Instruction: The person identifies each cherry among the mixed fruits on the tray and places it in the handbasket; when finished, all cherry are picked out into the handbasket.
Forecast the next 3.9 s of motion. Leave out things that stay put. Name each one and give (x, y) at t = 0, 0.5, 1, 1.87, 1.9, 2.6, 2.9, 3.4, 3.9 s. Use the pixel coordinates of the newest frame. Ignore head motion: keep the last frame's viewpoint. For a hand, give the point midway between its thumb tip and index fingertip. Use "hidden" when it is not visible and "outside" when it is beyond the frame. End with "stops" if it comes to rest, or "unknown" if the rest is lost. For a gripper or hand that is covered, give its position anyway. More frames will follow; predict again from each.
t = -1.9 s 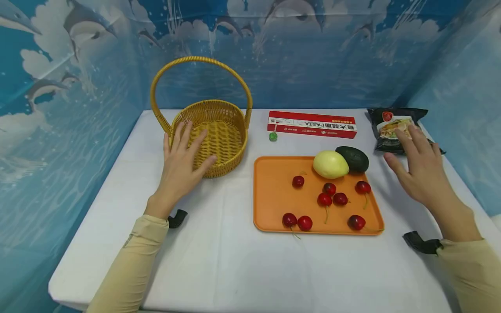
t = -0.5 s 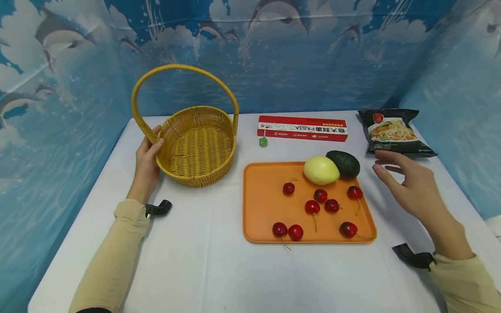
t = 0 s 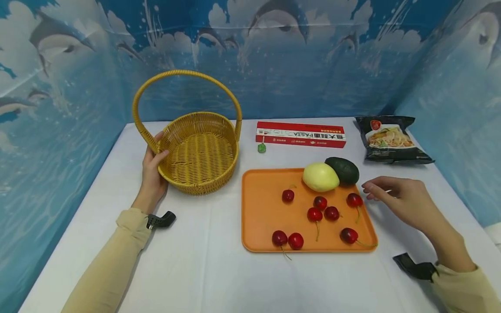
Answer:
yellow wicker handbasket: (198, 153) (205, 154) stops
red cherry: (355, 200) (352, 200) (350, 205) (321, 175) (317, 174) (239, 166) (214, 172) stops
left hand: (172, 140) (180, 144) stops
right hand: (371, 188) (365, 202) (357, 209) (327, 182) (322, 180) (246, 168) (248, 166) (283, 171) (293, 185)

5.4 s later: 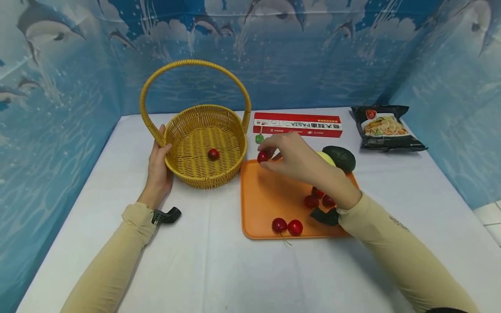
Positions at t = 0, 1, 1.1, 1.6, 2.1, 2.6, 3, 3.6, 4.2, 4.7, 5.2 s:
red cherry: (264, 156) (214, 157) stops
red cherry: (279, 225) (279, 225) (279, 225) (279, 225) (279, 225) (278, 225) (278, 226) (252, 163) (200, 163) stops
right hand: (267, 159) (258, 156) (263, 158) (277, 181) (281, 212) (282, 223) (282, 228) (256, 166) (239, 149) (267, 158) (302, 165)

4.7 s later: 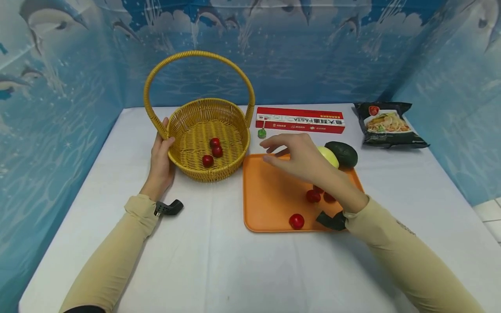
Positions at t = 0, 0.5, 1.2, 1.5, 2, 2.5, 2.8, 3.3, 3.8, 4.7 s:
red cherry: (347, 216) (347, 216) (347, 216) (347, 216) (347, 219) (344, 203) (318, 177) (271, 151) (242, 142) (219, 159)
right hand: (270, 153) (305, 160) (343, 182) (353, 195) (351, 218) (349, 207) (324, 180) (276, 152) (245, 144) (281, 153)

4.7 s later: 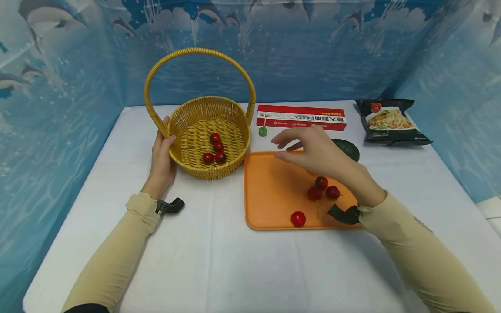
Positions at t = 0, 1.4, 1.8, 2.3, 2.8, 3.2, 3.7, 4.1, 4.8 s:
red cherry: (333, 192) (333, 192) (330, 198) (334, 191) (299, 156) (263, 139) (240, 142) (229, 150) (229, 150)
right hand: (282, 151) (344, 191) (338, 200) (341, 196) (306, 159) (269, 142) (246, 141) (259, 142) (284, 171)

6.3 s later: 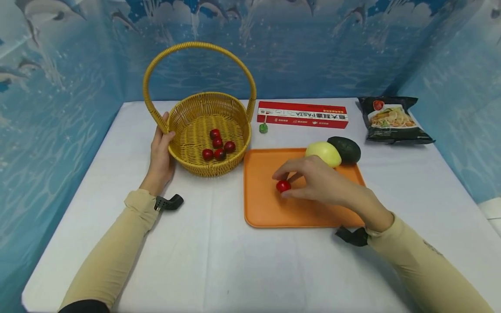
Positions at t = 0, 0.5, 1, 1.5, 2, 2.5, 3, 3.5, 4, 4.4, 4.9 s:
red cherry: (283, 186) (251, 146) (221, 130) (195, 128) stops
red cherry: (314, 193) (314, 193) (314, 193) (314, 193) (314, 193) (314, 193) (314, 193) (313, 192) (311, 200) (285, 175) (247, 144)
right hand: (285, 189) (254, 149) (223, 131) (220, 120) (259, 132) (291, 149) (311, 166) (320, 192) (313, 203) (290, 177) (249, 145)

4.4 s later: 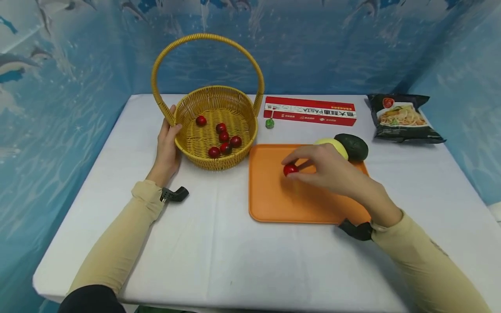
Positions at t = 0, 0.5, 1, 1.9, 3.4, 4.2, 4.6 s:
red cherry: (290, 170) (253, 138) (229, 122) (200, 133) stops
red cherry: (327, 178) (327, 178) (327, 178) (327, 178) (327, 178) (320, 180) (311, 187)
right hand: (295, 173) (255, 140) (231, 121) (261, 133) (341, 165) (331, 185) (315, 188)

